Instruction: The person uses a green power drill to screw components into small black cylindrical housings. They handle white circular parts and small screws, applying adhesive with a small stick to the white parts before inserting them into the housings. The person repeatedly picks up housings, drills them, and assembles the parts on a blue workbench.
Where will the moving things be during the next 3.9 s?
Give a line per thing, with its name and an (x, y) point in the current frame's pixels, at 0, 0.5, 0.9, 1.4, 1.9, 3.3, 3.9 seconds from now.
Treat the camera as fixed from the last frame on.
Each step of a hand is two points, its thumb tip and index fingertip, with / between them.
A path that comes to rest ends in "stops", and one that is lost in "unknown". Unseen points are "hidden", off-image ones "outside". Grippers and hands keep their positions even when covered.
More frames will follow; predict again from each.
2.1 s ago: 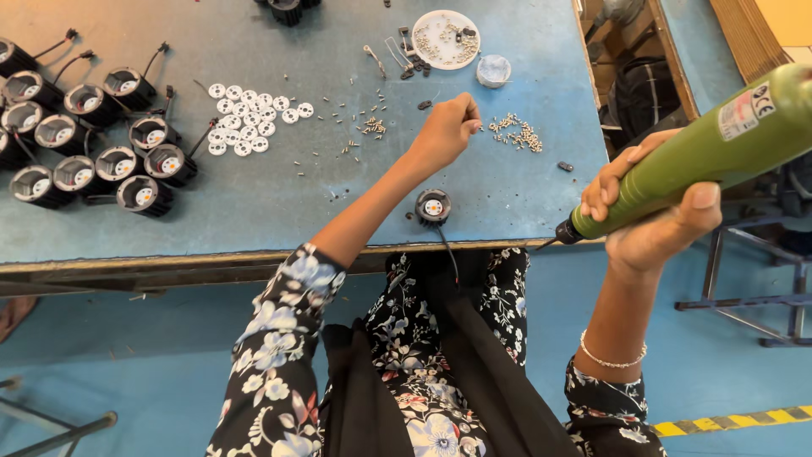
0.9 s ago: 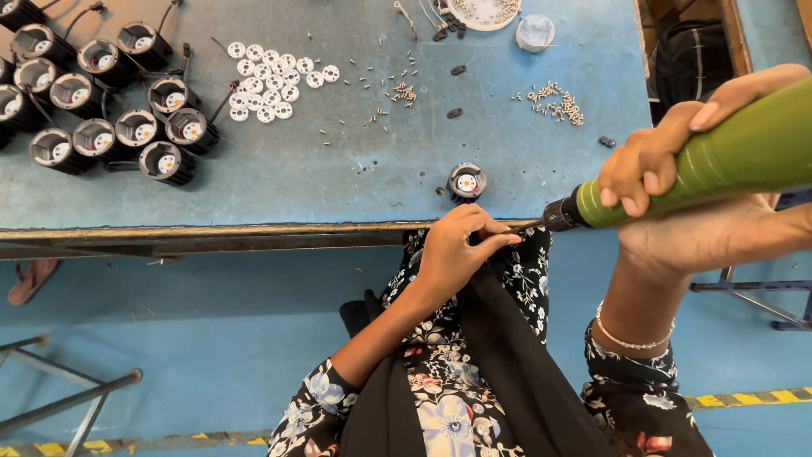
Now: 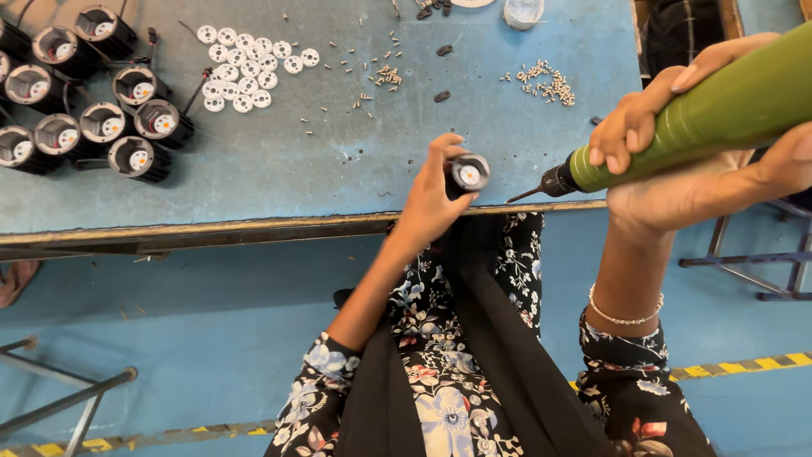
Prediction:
green power drill: (698, 121) (674, 110) (662, 104) (638, 88) (624, 89) (589, 72) (589, 60)
black cylindrical housing with wire: (467, 174) (474, 187) (473, 188) (474, 189) (473, 190) (467, 189) (463, 189)
small silver screw: (510, 201) (502, 190) (497, 187) (489, 175) hidden hidden hidden
left hand: (478, 194)/(459, 137) (477, 211)/(471, 183) (476, 213)/(473, 187) (478, 214)/(472, 191) (479, 214)/(473, 188) (477, 210)/(468, 190) (474, 209)/(465, 188)
right hand: outside/(681, 107) (784, 137)/(645, 108) (758, 135)/(630, 97) (680, 112)/(589, 87) (645, 118)/(575, 92) (640, 90)/(555, 76) (610, 90)/(546, 72)

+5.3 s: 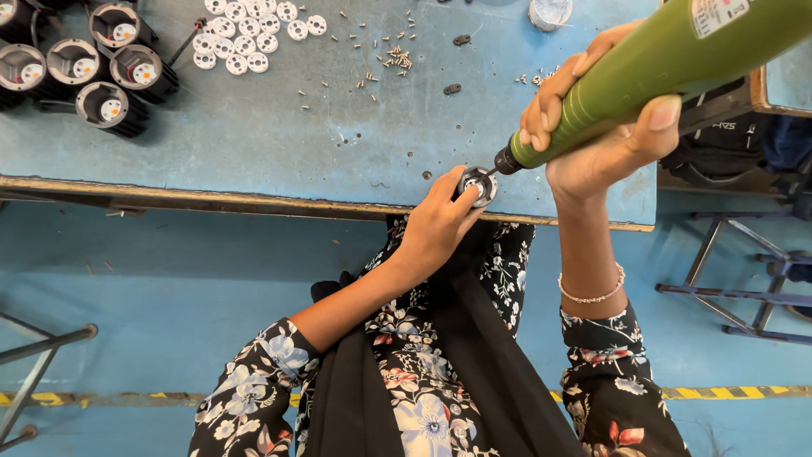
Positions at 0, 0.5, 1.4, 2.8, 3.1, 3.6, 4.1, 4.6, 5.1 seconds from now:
green power drill: (634, 74) (612, 80) (681, 112) (652, 124) (658, 108) (705, 92) stops
black cylindrical housing with wire: (476, 188) (475, 189) (475, 188) (479, 189) (477, 190) (493, 204) (488, 221) (507, 253) (492, 214)
left hand: (482, 209)/(477, 188) (482, 208)/(475, 188) (483, 213)/(476, 162) (487, 214)/(478, 161) (486, 216)/(476, 164) (500, 231)/(495, 176) (531, 253)/(499, 193) (545, 275)/(533, 226) (495, 206)/(514, 190)
right hand: (678, 105)/(587, 76) (672, 101)/(578, 77) (737, 156)/(613, 109) (559, 109)/(586, 114) (576, 103)/(608, 99) (782, 154)/outside (495, 252)/(491, 234) (499, 249)/(499, 237) (504, 251)/(501, 236)

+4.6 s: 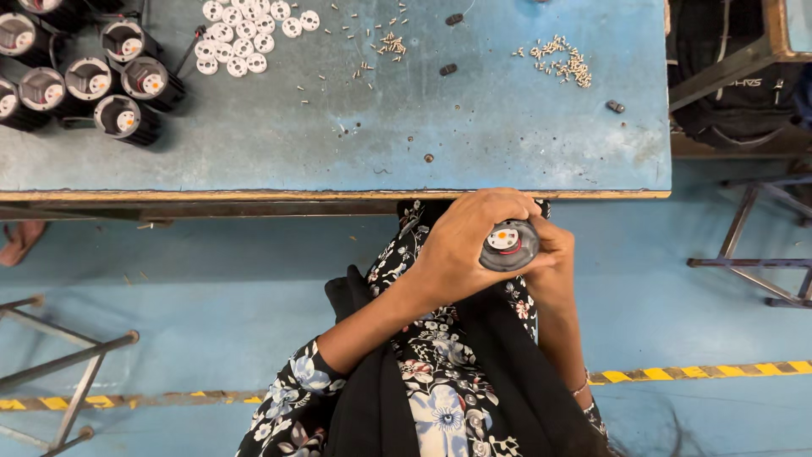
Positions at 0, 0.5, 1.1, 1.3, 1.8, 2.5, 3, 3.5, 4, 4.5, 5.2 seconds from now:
black cylindrical housing with wire: (506, 245) (489, 206) (487, 203) (491, 206) (489, 210) (508, 266) (484, 219) (467, 204) (509, 263) (534, 300) (501, 241)
left hand: (541, 264)/(522, 215) (487, 197)/(508, 180) (460, 171)/(516, 195) (461, 177)/(507, 200) (490, 208)/(497, 185) (537, 286)/(536, 234) (509, 232)/(499, 200) (438, 167)/(492, 194) (549, 303)/(540, 244) (562, 346)/(568, 275) (537, 271)/(526, 212)
right hand: (502, 241)/(503, 229) (505, 243)/(502, 228) (512, 243)/(517, 231) (516, 243)/(520, 231) (524, 246)/(525, 240) (517, 272)/(514, 243) (503, 251)/(511, 237) (491, 244)/(497, 235) (502, 257)/(511, 231) (517, 254)/(509, 240) (496, 247)/(504, 222)

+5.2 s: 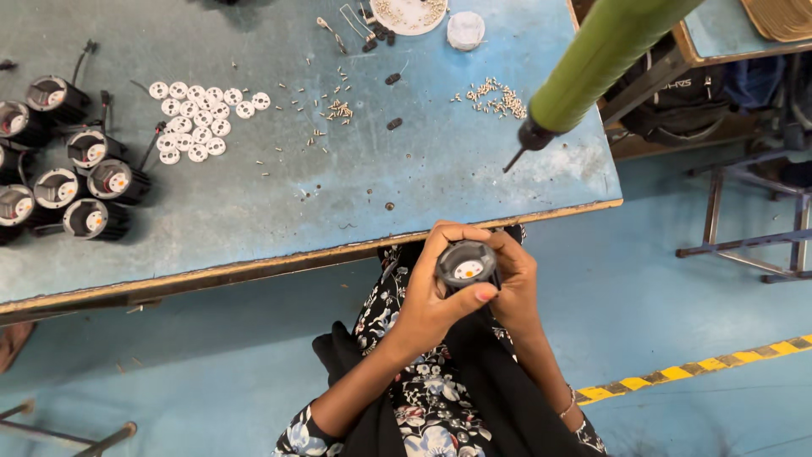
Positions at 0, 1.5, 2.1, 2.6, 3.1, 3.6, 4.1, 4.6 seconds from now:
black cylindrical housing with wire: (467, 268) (498, 293) (444, 231) (445, 237) (449, 246) (429, 216) (411, 186) (410, 182)
left hand: (498, 294)/(483, 237) (520, 349)/(497, 305) (404, 220)/(443, 216) (410, 218)/(455, 226) (423, 224)/(461, 262) (409, 200)/(408, 181) (418, 202)/(413, 172) (419, 201)/(413, 166)
right hand: (467, 273)/(472, 247) (476, 272)/(489, 251) (474, 261)/(477, 250) (474, 261)/(481, 252) (477, 265)/(484, 227) (434, 232)/(441, 193) (418, 202)/(438, 172) (423, 88)/(416, 66)

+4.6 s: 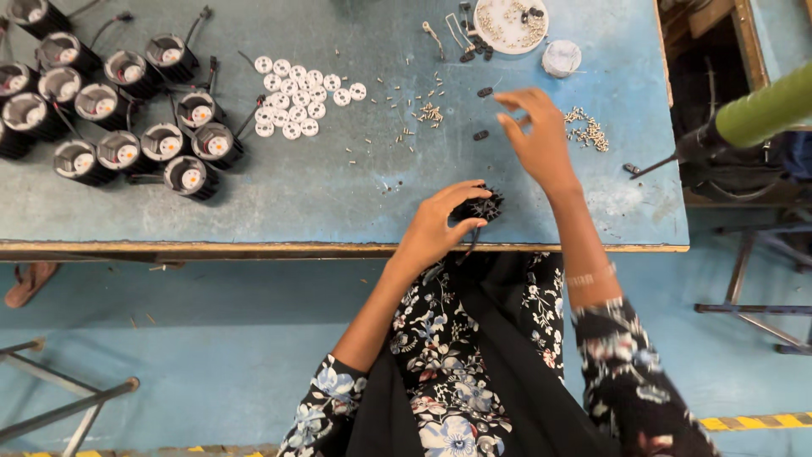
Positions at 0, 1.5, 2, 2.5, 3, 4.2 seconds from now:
small black oval clip: (485, 91) (485, 200) (486, 200) hidden hidden hidden
left hand: (483, 225)/(483, 191) (492, 227)/(481, 191) (487, 219)/(484, 199) (484, 207)/(479, 197) (482, 201)/(477, 194) (480, 201)/(477, 193)
right hand: (501, 120)/(499, 99) (492, 206)/(491, 197) (493, 205)/(494, 199) (515, 185)/(513, 176) (559, 104)/(563, 98) (632, 208)/(631, 199)

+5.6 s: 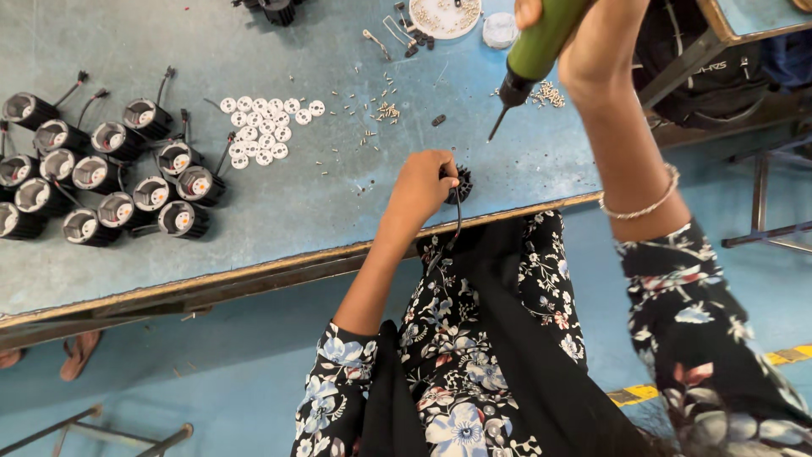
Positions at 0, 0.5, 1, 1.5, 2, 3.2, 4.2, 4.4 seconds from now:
green power drill: (543, 38) (533, 67) (517, 81) (500, 87) (502, 87) (495, 94) (482, 95) (477, 96)
small silver screw: (490, 138) (457, 170) hidden hidden hidden hidden hidden hidden
right hand: outside/(547, 15) (558, 31)/(519, 39) (544, 47)/(507, 64) (517, 54)/(494, 78) (526, 38)/(501, 65) (517, 53)/(499, 65) (495, 46)/(481, 84) (488, 50)/(479, 82)

